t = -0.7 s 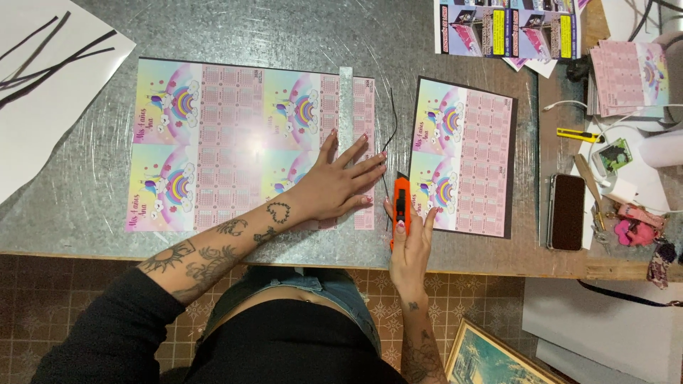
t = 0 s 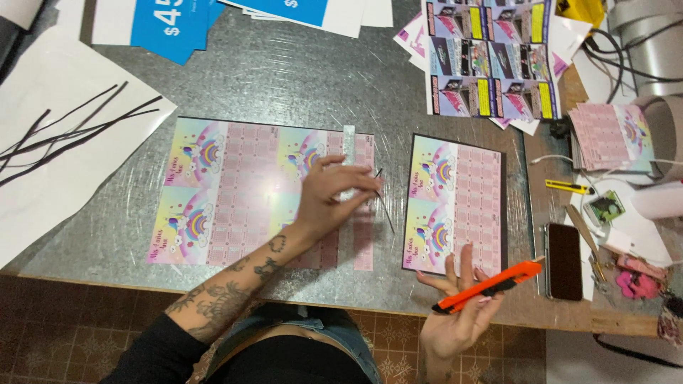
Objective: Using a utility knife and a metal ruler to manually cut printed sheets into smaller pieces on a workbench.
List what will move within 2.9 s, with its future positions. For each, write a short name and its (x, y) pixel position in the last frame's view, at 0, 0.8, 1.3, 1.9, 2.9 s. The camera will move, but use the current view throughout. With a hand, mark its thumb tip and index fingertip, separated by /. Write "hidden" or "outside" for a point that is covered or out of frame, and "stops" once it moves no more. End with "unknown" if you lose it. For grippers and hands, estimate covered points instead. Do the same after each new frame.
orange utility knife: (489, 287) (470, 267) (416, 266) (336, 287) (409, 174)
thin black trimmed strip: (381, 198) (31, 130) (65, 151) (104, 153) (104, 153)
metal ruler: (349, 211) (349, 211) (349, 211) (352, 199) (403, 183)
left hand: (373, 193)/(374, 188) (58, 127)/(39, 126) (77, 139)/outside (62, 198)/(102, 213) (263, 276)/(277, 280)
right hand: (479, 297)/(475, 274) (462, 272)/(466, 263) (399, 271)/(410, 275) (350, 294)/(342, 261) (404, 190)/(415, 174)

